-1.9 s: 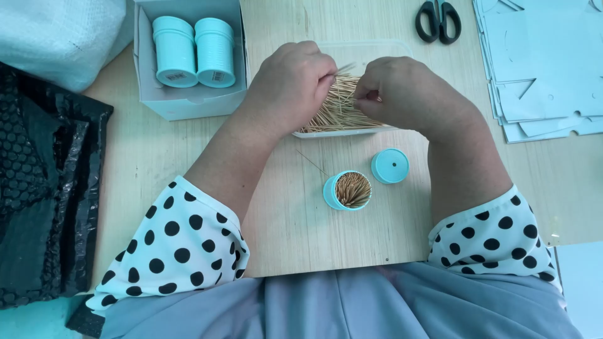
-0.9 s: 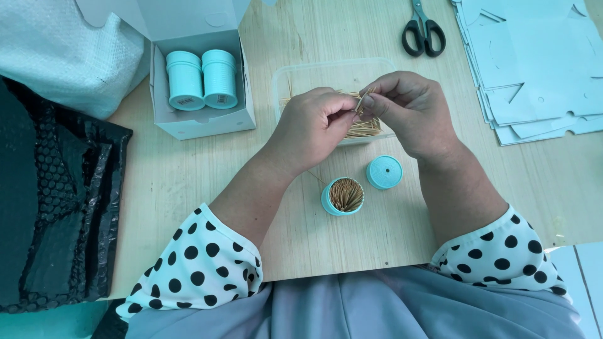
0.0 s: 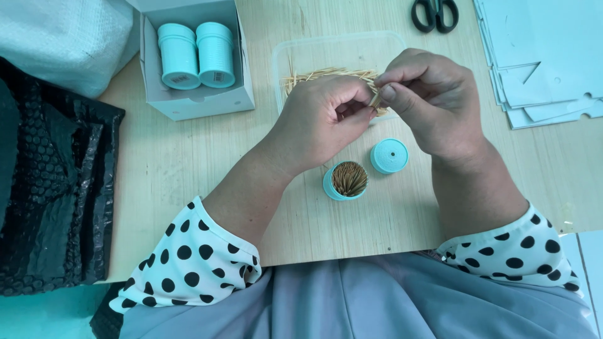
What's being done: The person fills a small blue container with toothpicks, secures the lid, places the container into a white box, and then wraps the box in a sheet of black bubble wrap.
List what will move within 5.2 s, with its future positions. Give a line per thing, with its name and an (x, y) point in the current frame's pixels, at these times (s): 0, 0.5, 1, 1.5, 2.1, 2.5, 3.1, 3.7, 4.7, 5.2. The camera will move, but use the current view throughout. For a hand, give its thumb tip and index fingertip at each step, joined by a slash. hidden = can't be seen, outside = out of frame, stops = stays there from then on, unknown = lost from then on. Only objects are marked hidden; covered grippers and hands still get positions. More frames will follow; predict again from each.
small bunch of toothpicks: (375, 96) (365, 178) (353, 179) (347, 175) hidden hidden hidden hidden hidden hidden
left hand: (373, 110)/(363, 116) (358, 179)/(371, 176) (340, 168)/(342, 178) (338, 162)/(328, 178) (345, 166)/(353, 165) (347, 166)/(349, 168) (345, 167)/(344, 175) (325, 95)/(334, 105) (323, 89)/(324, 93) (328, 75)/(333, 74)
right hand: (384, 88)/(382, 84) (376, 172)/(374, 170) (359, 174)/(357, 173) (350, 173)/(352, 172) (392, 156)/(366, 167) (388, 159)/(361, 170) (387, 161)/(360, 179) (385, 77)/(364, 83) (360, 95)/(368, 104) (361, 71)/(363, 74)

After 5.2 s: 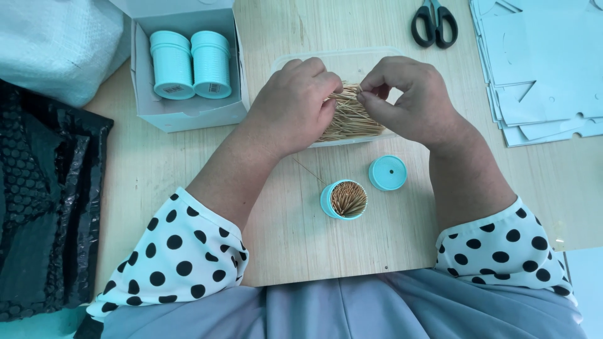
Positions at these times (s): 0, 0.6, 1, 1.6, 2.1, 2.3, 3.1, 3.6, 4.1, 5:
small bunch of toothpicks: (348, 90) (372, 141) (357, 163) (357, 173) (369, 187) (368, 188) (344, 199) hidden hidden hidden
left hand: (329, 95)/(334, 94) (373, 147)/(371, 144) (355, 179)/(357, 173) (359, 182)/(359, 176) (367, 190)/(369, 193) (367, 189)/(368, 195) (327, 186)/(341, 189) (343, 203)/(350, 203) (333, 194)/(346, 192) (325, 107)/(328, 115)
right hand: (363, 94)/(365, 97) (376, 139)/(377, 131) (341, 201)/(376, 126) (340, 193)/(353, 149) (374, 183)/(376, 181) (375, 182)/(377, 184) (347, 203)/(347, 203) (379, 211)/(364, 202) (380, 208)/(363, 203) (367, 106)/(357, 105)

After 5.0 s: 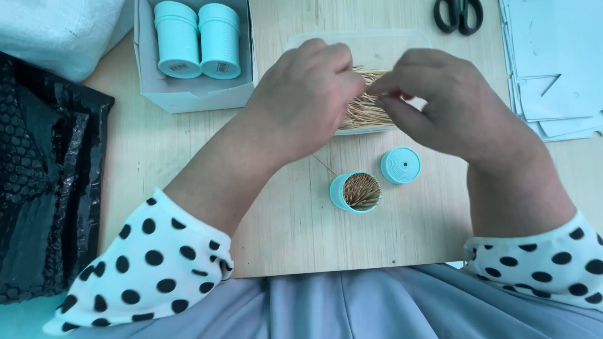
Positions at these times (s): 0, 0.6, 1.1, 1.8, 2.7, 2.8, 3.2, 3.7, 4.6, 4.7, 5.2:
small bunch of toothpicks: hidden hidden (359, 85) (381, 91) (400, 71) (393, 73) (380, 76) (402, 112) (434, 130) (435, 140) (402, 182)
left hand: (338, 93)/(341, 102) (328, 93)/(328, 102) (321, 92)/(336, 84) (346, 80)/(339, 88) (405, 79)/(417, 66) (400, 84)/(408, 68) (384, 71)/(392, 66) (408, 110)/(406, 116) (438, 144)/(426, 157) (443, 153)/(429, 167) (382, 190)/(399, 201)
right hand: (385, 92)/(374, 92) (364, 98)/(367, 97) (373, 85)/(373, 92) (396, 93)/(395, 89) (399, 84)/(401, 80) (397, 89)/(395, 85) (397, 103)/(412, 75) (385, 159)/(421, 63) (437, 135)/(443, 130) (438, 141)/(448, 141) (408, 178)/(412, 180)

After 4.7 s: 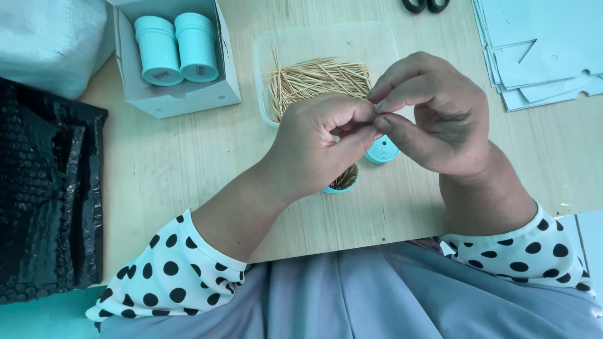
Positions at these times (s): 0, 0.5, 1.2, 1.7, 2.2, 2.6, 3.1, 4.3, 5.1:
round blue lid with hole: (382, 149) (382, 149) (382, 149) (382, 149) (382, 149) (382, 149) hidden (376, 147) (355, 161)
small bunch of toothpicks: (374, 115) (355, 158) (342, 162) (336, 160) hidden hidden hidden hidden hidden
left hand: (382, 125)/(372, 139) (337, 167)/(352, 175) (313, 162)/(334, 154) (318, 163)/(330, 155) (313, 163)/(336, 156) (322, 164)/(335, 159) (320, 162)/(331, 160) (342, 196)/(337, 149) (339, 201)/(339, 147)
right hand: (378, 116)/(385, 114) (362, 154)/(364, 155) (345, 160)/(348, 159) (338, 155)/(343, 157) (379, 137)/(356, 149) (374, 142)/(349, 157) (369, 145)/(345, 159) (376, 163)/(382, 137) (360, 186)/(351, 152)

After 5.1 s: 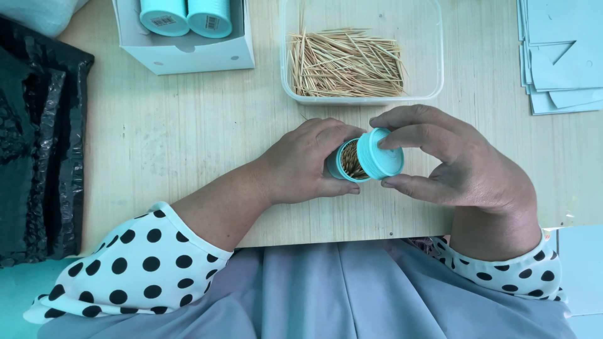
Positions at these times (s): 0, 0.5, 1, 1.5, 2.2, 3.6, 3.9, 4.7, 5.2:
round blue lid with hole: (381, 153) (358, 162) (354, 161) (357, 163) (360, 158) stops
left hand: (356, 193)/(363, 135) (358, 191)/(357, 146) (363, 190)/(357, 148) (355, 207)/(357, 150) (356, 189)/(363, 128) (355, 193)/(363, 135) stops
right hand: (385, 181)/(383, 144) (364, 187)/(363, 154) (357, 183)/(356, 157) (359, 186)/(356, 159) (361, 191)/(361, 141) (351, 188)/(359, 146) stops

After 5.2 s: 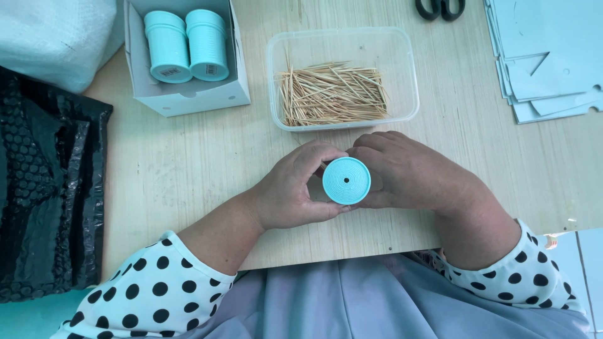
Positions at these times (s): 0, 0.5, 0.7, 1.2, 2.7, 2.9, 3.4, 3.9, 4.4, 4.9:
small blue cylindrical container: (343, 183) (347, 193) (346, 194) (341, 191) (179, 68) (181, 76) (184, 81) (181, 86) (178, 91) (175, 92)
round blue lid with hole: (347, 181) (351, 192) (350, 192) (347, 188) (145, 67) (152, 78) (157, 87) (156, 91) (154, 93) (149, 94)
left hand: (349, 211)/(348, 159) (350, 216)/(354, 170) (350, 217)/(353, 170) (347, 212)/(347, 164) (137, 91)/(120, 56) (143, 97)/(135, 70) (150, 103)/(148, 82) (151, 107)/(150, 93) (163, 111)/(149, 97) (176, 108)/(140, 68)
right hand: (347, 204)/(349, 172) (356, 218)/(351, 177) (357, 218)/(353, 177) (352, 215)/(347, 169) (204, 95)/(184, 42) (205, 98)/(189, 54) (200, 98)/(187, 63) (202, 99)/(190, 72) (205, 82)/(201, 84) outside

